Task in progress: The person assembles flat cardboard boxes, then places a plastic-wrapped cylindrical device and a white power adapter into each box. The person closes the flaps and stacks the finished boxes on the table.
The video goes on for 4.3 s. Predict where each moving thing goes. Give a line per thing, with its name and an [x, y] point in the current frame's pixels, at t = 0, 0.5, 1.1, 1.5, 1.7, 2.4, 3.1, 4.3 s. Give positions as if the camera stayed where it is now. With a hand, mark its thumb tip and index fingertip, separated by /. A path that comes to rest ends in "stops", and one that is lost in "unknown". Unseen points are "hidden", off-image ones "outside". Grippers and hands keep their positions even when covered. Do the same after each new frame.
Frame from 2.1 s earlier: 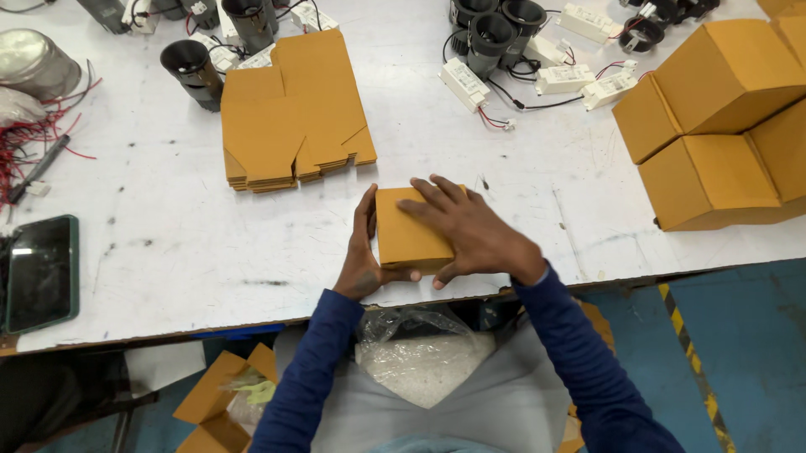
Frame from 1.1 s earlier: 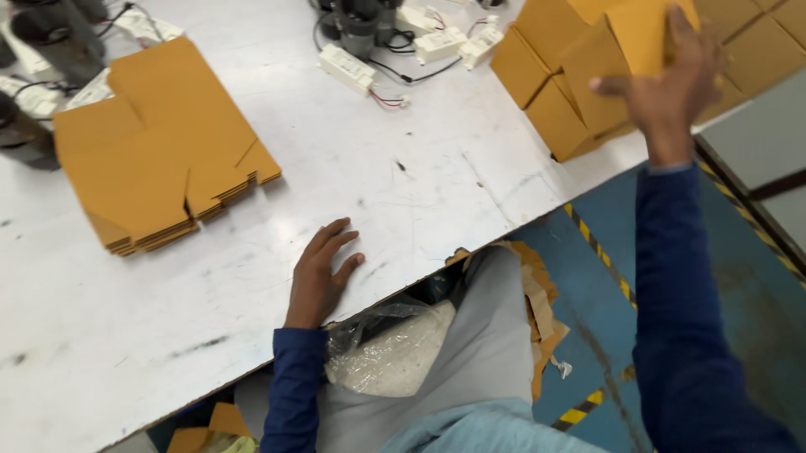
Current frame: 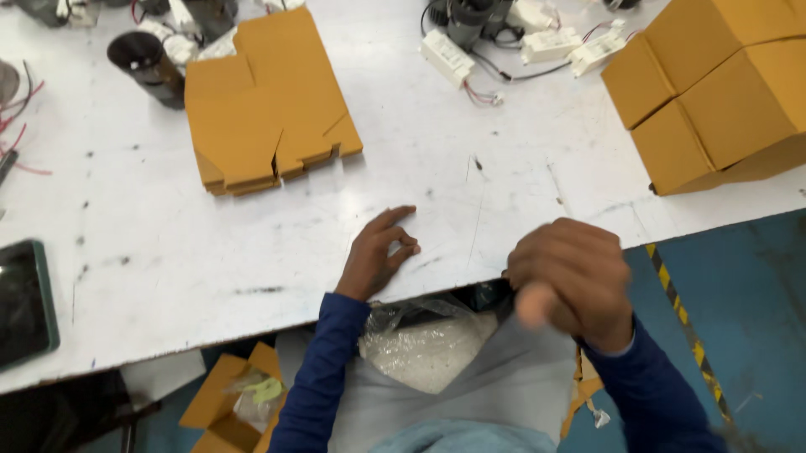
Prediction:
foldable brown cardboard box: [271, 103] [271, 103] [278, 103] [281, 109] [276, 97] [402, 237] [464, 367] [374, 369]
left hand: [416, 249]/[405, 245] [364, 204]/[346, 188] [289, 170]/[246, 173] [280, 168]/[239, 163] [269, 155]/[253, 159] [279, 248]/[258, 232] [356, 296]/[273, 244] [352, 365]/[297, 334]
right hand: [514, 303]/[527, 278] [436, 215]/[444, 225] [441, 208]/[451, 221] [442, 209]/[452, 224] [442, 210]/[453, 224] [441, 162]/[449, 136] [526, 390]/[462, 296] [412, 307]/[410, 276]

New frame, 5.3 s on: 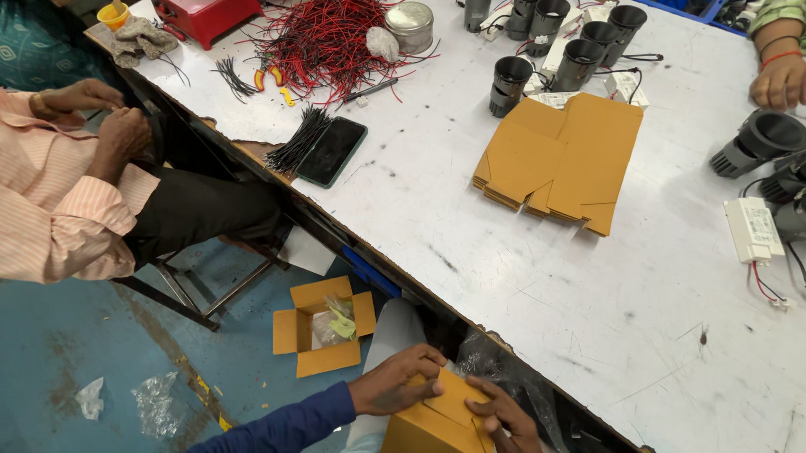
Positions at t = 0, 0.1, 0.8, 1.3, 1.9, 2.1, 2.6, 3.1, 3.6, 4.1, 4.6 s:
foldable brown cardboard box: [441, 418] [440, 419] [437, 439] [452, 435] [639, 300] [621, 290] [619, 308] [635, 330] [639, 334] [623, 286] [601, 255]
left hand: [444, 401]/[437, 386] [443, 410]/[432, 395] [450, 416]/[452, 387] outside/[478, 382] [551, 247]/[529, 201] [556, 334]/[561, 252] [609, 411]/[546, 288] [568, 368]/[587, 265] [565, 373]/[588, 270] [570, 339]/[554, 243] [571, 312]/[536, 231]
right hand: [478, 412]/[472, 404] [473, 413]/[469, 405] [456, 420]/[476, 407] [495, 384]/[491, 376] [600, 375]/[640, 351] [598, 357]/[657, 334] [681, 340]/[668, 327] [608, 335]/[612, 308] [606, 349]/[603, 333] [636, 440]/[633, 420] outside

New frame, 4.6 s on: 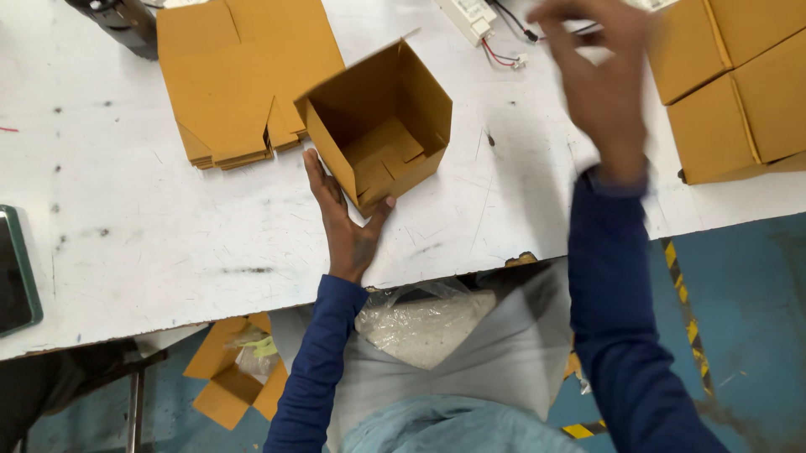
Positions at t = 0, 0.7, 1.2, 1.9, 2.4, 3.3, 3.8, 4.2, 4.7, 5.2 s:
foldable brown cardboard box: [375, 128] [375, 129] [368, 131] [400, 152] [379, 171] [404, 150] [413, 130] [420, 134] [401, 149] [395, 158]
white power adapter: [640, 25] [640, 25] [574, 80] [575, 107] stops
left hand: [395, 198]/[305, 154] [397, 200]/[312, 155] [392, 202]/[313, 157] [365, 173]/[318, 142] [296, 201]/[312, 189] [416, 213]/[351, 162] [416, 200]/[340, 155] [415, 207]/[343, 161] [408, 219]/[376, 184] [400, 226]/[302, 186]
right hand: [554, 33]/[542, 29] [500, 47]/[515, 22] [486, 174]/[522, 139] [465, 141]/[475, 113] [454, 181]/[446, 155] [403, 240]/[431, 184] [458, 294]/[450, 296] [390, 285]/[390, 276] [390, 280]/[390, 272] [414, 278]/[411, 274]

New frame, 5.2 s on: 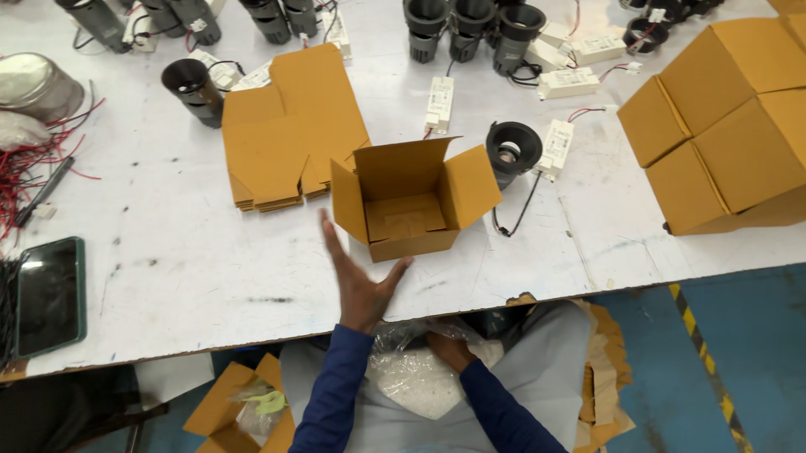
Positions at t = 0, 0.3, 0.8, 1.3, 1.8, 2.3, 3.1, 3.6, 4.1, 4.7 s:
foldable brown cardboard box: [405, 201] [400, 195] [360, 196] stops
black cylindrical spotlight: [511, 152] [511, 152] [511, 152] [507, 171] [508, 214] stops
small clear plastic bag: hidden [425, 336] [494, 321] [523, 321] [522, 270] [506, 278] [427, 391] [590, 376] [610, 256] [637, 96]
left hand: [408, 261]/[326, 222] [401, 239]/[394, 236] [471, 256]/[495, 238] [492, 258]/[490, 255] [509, 278]/[517, 278] [496, 312]/[490, 302] [419, 394]/[414, 380] [426, 350]/[428, 333] [429, 358]/[429, 344] [439, 329]/[424, 316]
right hand: [421, 326]/[419, 323] [428, 340]/[427, 327] [502, 317]/[504, 306] [528, 322]/[530, 300] [529, 269]/[545, 247] [526, 303]/[523, 288] [428, 405]/[424, 369] [615, 359]/[612, 362] [655, 131]/[667, 106] [529, 310]/[519, 309]

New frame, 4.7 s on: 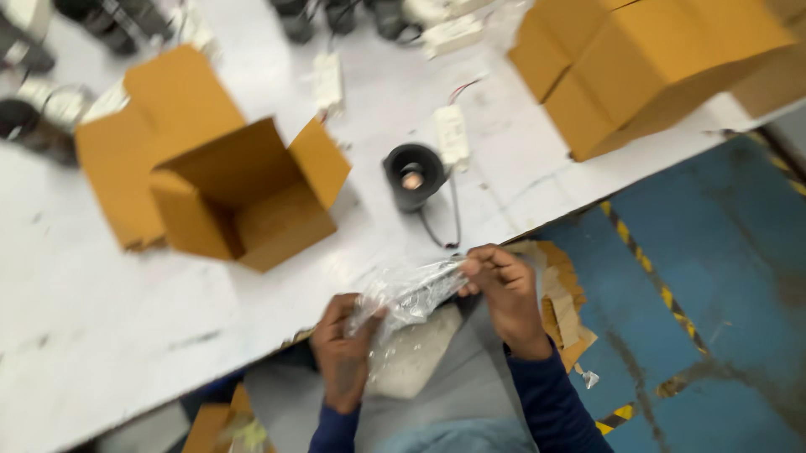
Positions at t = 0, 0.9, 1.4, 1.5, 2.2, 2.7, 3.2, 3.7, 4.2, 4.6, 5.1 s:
foldable brown cardboard box: [252, 199] [252, 199] [252, 199] [252, 199] [252, 199] [252, 199] [252, 199] [270, 204] [270, 201] [277, 199] [280, 209]
black cylindrical spotlight: [413, 176] [413, 176] [413, 176] [413, 176] [426, 210] [400, 236] [245, 172] [265, 222] [242, 234] [282, 224] [292, 229]
white power adapter: [451, 135] [451, 135] [451, 135] [451, 135] [451, 135] [451, 135] [451, 135] [451, 135] [451, 135] [428, 173] [437, 161]
small clear plastic bag: [409, 289] [438, 306] [424, 201] [426, 204] [427, 208] [394, 236] [246, 167] [266, 221] [255, 225] [296, 217] [305, 226]
left hand: [384, 310]/[367, 302] [412, 263]/[413, 273] [393, 151]/[394, 162] [389, 157]/[395, 170] [414, 208]/[396, 193] [395, 214]/[406, 204] [359, 269]/[360, 261] [265, 259]/[244, 253] [327, 217]/[273, 186] [332, 244]/[281, 197] [339, 247]/[300, 221]
right hand: [462, 266]/[454, 268] [463, 238]/[457, 244] [439, 140]/[438, 147] [439, 153]/[434, 156] [430, 195]/[433, 185] [400, 281]/[408, 178] [290, 197]/[256, 114] [297, 223]/[258, 200] [323, 191]/[302, 168] [425, 195]/[417, 156] [456, 180]/[443, 135]

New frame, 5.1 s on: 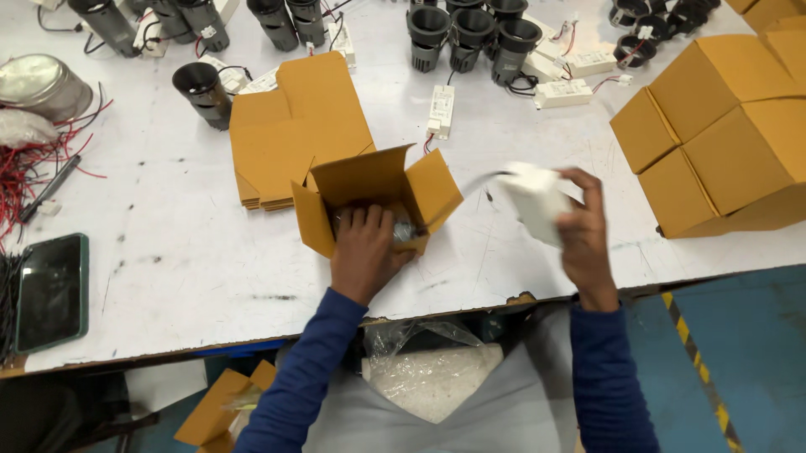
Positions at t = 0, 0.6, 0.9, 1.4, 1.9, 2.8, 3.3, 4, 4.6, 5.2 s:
foldable brown cardboard box: [373, 208] [377, 215] [376, 212] [382, 216] [386, 224] [389, 234] [402, 229] [409, 222] stops
black cylindrical spotlight: [388, 226] [385, 234] [383, 237] [389, 242] [394, 248] [392, 256] [392, 256] [392, 256] [401, 250] [398, 249]
white power adapter: [538, 201] [369, 203] [363, 206] [355, 214] [372, 217] [369, 219] [377, 226] [387, 218] [399, 219] [399, 219]
small clear plastic bag: [397, 228] [390, 236] [388, 238] [395, 244] [402, 251] [392, 256] [392, 256] [392, 256] [401, 250] [396, 249]
left hand: [414, 257]/[388, 223] [424, 260]/[400, 226] [419, 260]/[395, 233] [417, 265]/[411, 246] [400, 281]/[400, 239] [343, 251]/[324, 200] [361, 233]/[358, 209] [377, 226]/[365, 203] [392, 224]/[371, 195] [411, 246]/[370, 194]
right hand: [557, 222]/[547, 179] [397, 200]/[395, 189] [393, 212]/[397, 212] [368, 220]/[360, 218] [390, 220]/[374, 203] [389, 232]/[352, 210] [394, 234]/[377, 221] [410, 219]/[384, 199] [418, 254]/[409, 251] [412, 252]/[422, 249]

